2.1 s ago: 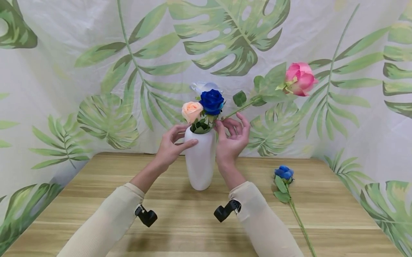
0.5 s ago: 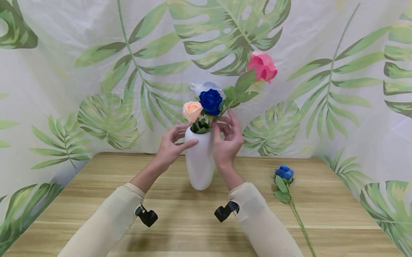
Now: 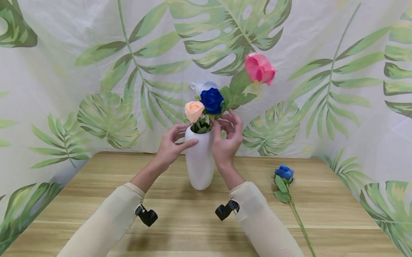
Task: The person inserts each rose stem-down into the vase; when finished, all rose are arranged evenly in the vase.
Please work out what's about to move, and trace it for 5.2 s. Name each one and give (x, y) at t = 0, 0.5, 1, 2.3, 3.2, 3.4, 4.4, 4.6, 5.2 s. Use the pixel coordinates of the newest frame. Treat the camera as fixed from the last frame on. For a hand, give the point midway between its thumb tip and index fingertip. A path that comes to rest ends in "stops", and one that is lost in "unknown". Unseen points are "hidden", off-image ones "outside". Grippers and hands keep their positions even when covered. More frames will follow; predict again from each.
pink rose: (259, 70) (257, 68) (246, 73) (241, 82) (226, 95) (229, 97) (221, 104) stops
right hand: (213, 116) (215, 112) (208, 115) (211, 115) (204, 121) (206, 121) (200, 125) (203, 127) (225, 145)

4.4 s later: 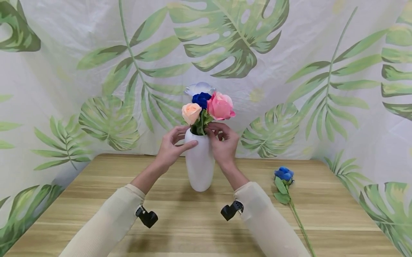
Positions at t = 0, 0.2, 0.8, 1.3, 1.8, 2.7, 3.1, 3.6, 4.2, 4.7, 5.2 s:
bright blue rose: (284, 176) (284, 176) (284, 176) (284, 176) (284, 176) (274, 174) (268, 172) (256, 175) (252, 168) (243, 153) (247, 140)
right hand: (200, 126) (202, 129) (225, 146) (256, 168) (280, 191) (275, 196) (270, 197) (261, 200) (256, 195) (249, 184) (246, 175)

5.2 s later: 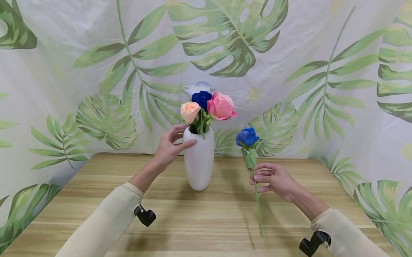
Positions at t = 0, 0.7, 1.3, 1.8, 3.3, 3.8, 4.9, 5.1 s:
bright blue rose: (247, 139) (266, 118) (304, 112) (309, 109) (306, 103) (304, 96) (299, 89) (295, 91)
right hand: (245, 174) (246, 157) (256, 140) (257, 133) (246, 113) (242, 110) (238, 108) (236, 109)

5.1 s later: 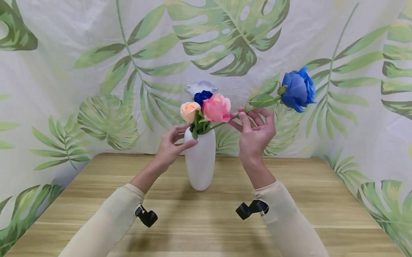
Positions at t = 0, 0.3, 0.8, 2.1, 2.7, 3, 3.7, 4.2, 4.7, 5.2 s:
bright blue rose: (297, 90) (296, 98) (282, 103) (240, 82) (237, 83) (238, 84) (238, 85) (246, 87) (241, 94) (237, 92)
right hand: (237, 109) (238, 113) (229, 117) (205, 117) (208, 118) (215, 112) (218, 104) (224, 101) (220, 108) (218, 112)

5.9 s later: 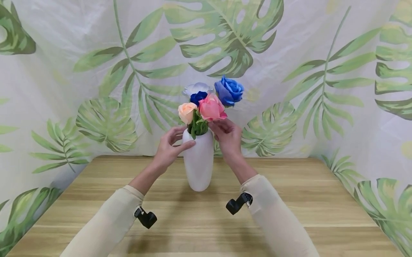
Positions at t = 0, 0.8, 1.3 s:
bright blue rose: (229, 91) (225, 99) (223, 101)

